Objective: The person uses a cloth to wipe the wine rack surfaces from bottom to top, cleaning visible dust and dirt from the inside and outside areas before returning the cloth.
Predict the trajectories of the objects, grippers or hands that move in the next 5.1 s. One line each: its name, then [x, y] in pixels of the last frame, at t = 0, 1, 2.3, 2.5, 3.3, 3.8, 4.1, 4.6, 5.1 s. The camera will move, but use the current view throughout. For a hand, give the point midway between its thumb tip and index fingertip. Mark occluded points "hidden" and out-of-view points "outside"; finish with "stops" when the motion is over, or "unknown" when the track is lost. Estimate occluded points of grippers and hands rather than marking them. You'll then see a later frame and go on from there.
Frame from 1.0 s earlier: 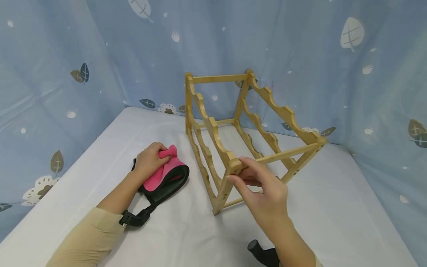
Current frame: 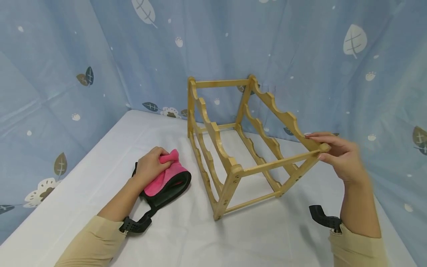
wooden wine rack: [246, 142] [264, 149] [268, 145] stops
pink cloth with black trim: [168, 179] [168, 181] [168, 180] [168, 181] [189, 180] [208, 173] [208, 178] [204, 194] [198, 201]
left hand: [167, 160] [166, 161] [167, 161] [167, 161] [189, 158] [215, 148] [216, 154] [213, 173] [209, 182]
right hand: [317, 149] [339, 170] [325, 164] [327, 165] [329, 171] stops

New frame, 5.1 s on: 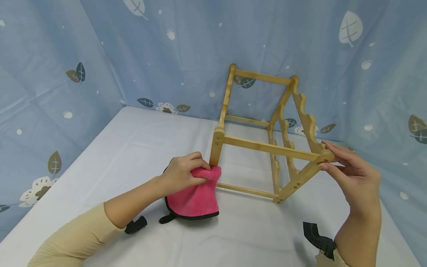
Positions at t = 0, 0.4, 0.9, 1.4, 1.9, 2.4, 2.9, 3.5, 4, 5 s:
pink cloth with black trim: [196, 195] [196, 200] [194, 204] [198, 208] [247, 212] [293, 191] [298, 183] [282, 195] [273, 204] [265, 210]
left hand: [207, 176] [206, 184] [206, 190] [210, 193] [255, 192] [309, 167] [329, 158] [310, 178] [299, 194] [288, 204]

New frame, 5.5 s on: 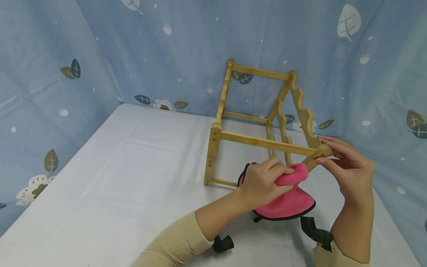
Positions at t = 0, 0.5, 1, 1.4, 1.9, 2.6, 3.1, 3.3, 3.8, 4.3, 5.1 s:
pink cloth with black trim: [282, 195] [295, 188] [290, 186] [277, 182] [255, 180] [221, 170] [226, 182] [234, 196] [240, 209] [248, 210] [248, 213]
left hand: [296, 179] [311, 164] [304, 162] [287, 160] [256, 153] [216, 139] [226, 151] [242, 165] [259, 188] [267, 194] [265, 196]

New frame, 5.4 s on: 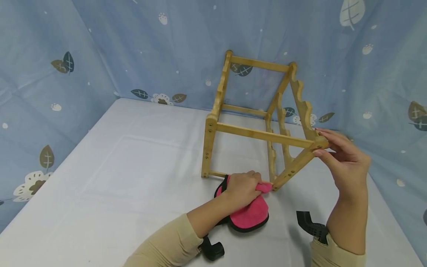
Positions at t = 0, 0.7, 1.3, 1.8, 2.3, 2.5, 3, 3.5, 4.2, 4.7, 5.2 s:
wooden wine rack: [262, 123] [262, 122] [262, 122] [262, 122] [262, 123] [262, 123] [260, 129] [247, 131] [235, 128] [229, 124] [229, 124]
pink cloth with black trim: [247, 207] [230, 204] [204, 203] [196, 204] [190, 189] [193, 189] [191, 184] [170, 177] [148, 182] stops
left hand: [260, 189] [237, 185] [209, 179] [202, 177] [197, 165] [197, 165] [193, 160] [169, 152] [147, 159] stops
right hand: [319, 145] [319, 145] [320, 145] [319, 146] [319, 147] [319, 148] [320, 165] [286, 170] [233, 157] [218, 144] [304, 105]

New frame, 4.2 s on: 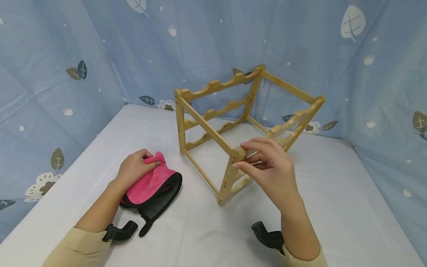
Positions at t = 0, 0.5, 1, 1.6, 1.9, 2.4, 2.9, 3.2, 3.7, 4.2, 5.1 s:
wooden wine rack: [240, 132] [234, 128] [234, 128] [235, 128] [240, 129] [269, 128] [262, 128] stops
pink cloth with black trim: [153, 185] [152, 186] [152, 186] [152, 186] [152, 187] [153, 186] [154, 187] [154, 187] [162, 174] [177, 146] [183, 161]
left hand: [153, 162] [152, 165] [152, 165] [152, 165] [152, 165] [153, 165] [154, 165] [156, 163] [164, 151] [181, 124] [194, 139]
right hand: [238, 160] [223, 147] [307, 111] [309, 108] [315, 110] [343, 127] [332, 135] [332, 136] [335, 136] stops

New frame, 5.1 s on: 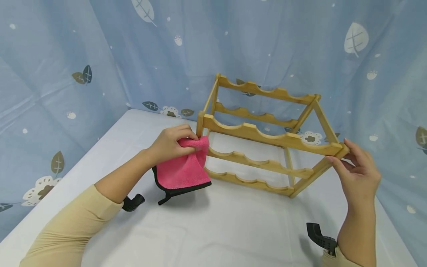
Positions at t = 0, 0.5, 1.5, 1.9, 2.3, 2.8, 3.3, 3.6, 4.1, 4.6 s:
pink cloth with black trim: [183, 168] [182, 182] [184, 188] [201, 191] [222, 189] [261, 186] [298, 178] [302, 175] [302, 177] [298, 184]
left hand: [195, 147] [194, 163] [199, 175] [216, 176] [238, 173] [280, 167] [327, 160] [336, 157] [340, 160] [330, 171]
right hand: [339, 151] [339, 151] [340, 150] [340, 152] [340, 153] [341, 154] [342, 154] [345, 157] stops

